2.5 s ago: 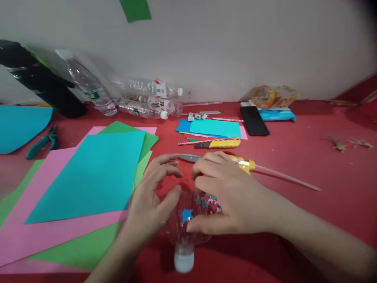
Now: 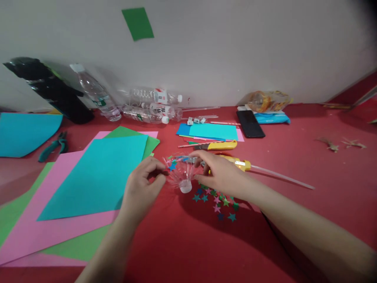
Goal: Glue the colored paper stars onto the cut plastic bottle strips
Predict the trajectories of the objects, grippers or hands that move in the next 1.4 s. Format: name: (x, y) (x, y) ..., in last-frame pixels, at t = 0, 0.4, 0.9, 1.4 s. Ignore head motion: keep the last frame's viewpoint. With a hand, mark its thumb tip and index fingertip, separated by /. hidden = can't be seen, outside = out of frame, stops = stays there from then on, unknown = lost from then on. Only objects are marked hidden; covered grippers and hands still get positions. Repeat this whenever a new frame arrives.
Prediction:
cut clear plastic bottle top with star-tipped strips: (183, 175) (181, 183) (178, 184) (177, 187)
left hand: (162, 174)/(166, 177) (157, 176)/(160, 180) (160, 155)/(172, 163) unknown
right hand: (197, 175)/(190, 160) (201, 189)/(200, 187) (203, 190)/(197, 193) (198, 188)/(193, 185)

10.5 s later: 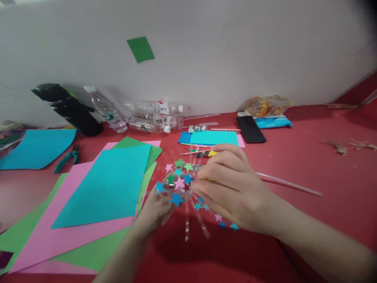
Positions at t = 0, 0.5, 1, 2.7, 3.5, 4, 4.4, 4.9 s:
cut clear plastic bottle top with star-tipped strips: (180, 186) (179, 183) (177, 181) (175, 180) (178, 180) (179, 180) (180, 178) (177, 175)
right hand: (200, 187)/(195, 193) (202, 186)/(199, 189) (196, 188)/(198, 195) (197, 187)/(200, 195) (207, 182)/(203, 185) (195, 194)/(191, 195) (198, 186)/(187, 187) (195, 190)/(186, 188)

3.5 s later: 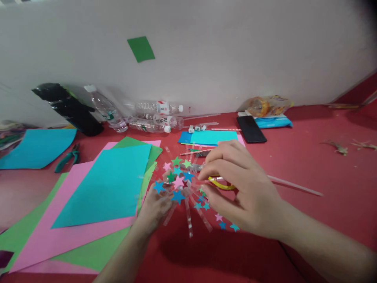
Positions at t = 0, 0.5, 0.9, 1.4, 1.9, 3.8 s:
right hand: (207, 182)/(203, 185) (196, 194)/(192, 195) (198, 186)/(188, 187) (195, 190)/(186, 188) (191, 196)/(185, 188) (189, 190)/(189, 194)

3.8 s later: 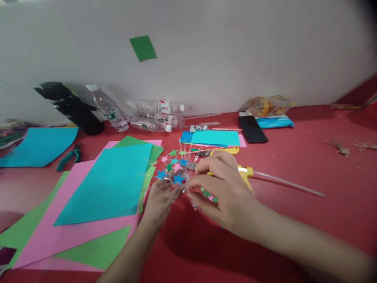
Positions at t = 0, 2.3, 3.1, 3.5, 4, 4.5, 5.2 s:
left hand: (189, 185)/(179, 179) (183, 182)/(176, 175) (184, 186)/(176, 180) (184, 180)/(178, 171) (184, 184)/(177, 175) (164, 181)/(163, 163) (151, 163)/(151, 158)
right hand: (191, 188)/(191, 193) (193, 190)/(196, 196) (197, 189)/(195, 190) (197, 176)/(192, 163) (193, 183)/(187, 175) (193, 188)/(183, 182) (203, 172)/(199, 175)

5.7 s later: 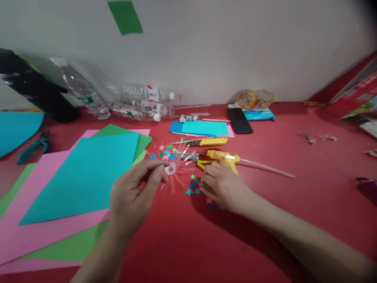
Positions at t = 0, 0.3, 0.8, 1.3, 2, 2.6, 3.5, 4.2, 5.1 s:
yellow hot glue gun: (227, 158) (227, 158) (227, 158) (227, 158) (227, 158) (227, 158) (227, 158) (237, 167) (230, 178)
teal paper star: hidden hidden hidden hidden (207, 187) (207, 195) (177, 173) stops
left hand: (159, 170)/(168, 166) (206, 215)/(209, 211) (199, 205)/(200, 208) (191, 196)/(195, 190) (202, 193)/(202, 192) (201, 196)/(205, 204) (174, 175)/(173, 181) (171, 177)/(173, 186) (172, 180)/(174, 189)
right hand: (201, 186)/(206, 188) (201, 184)/(204, 189) (210, 176)/(212, 178) (208, 176)/(211, 179) (211, 181)/(212, 184) (210, 188)/(210, 192) (225, 166)/(238, 174) (223, 184)/(217, 186) (215, 190)/(205, 190)

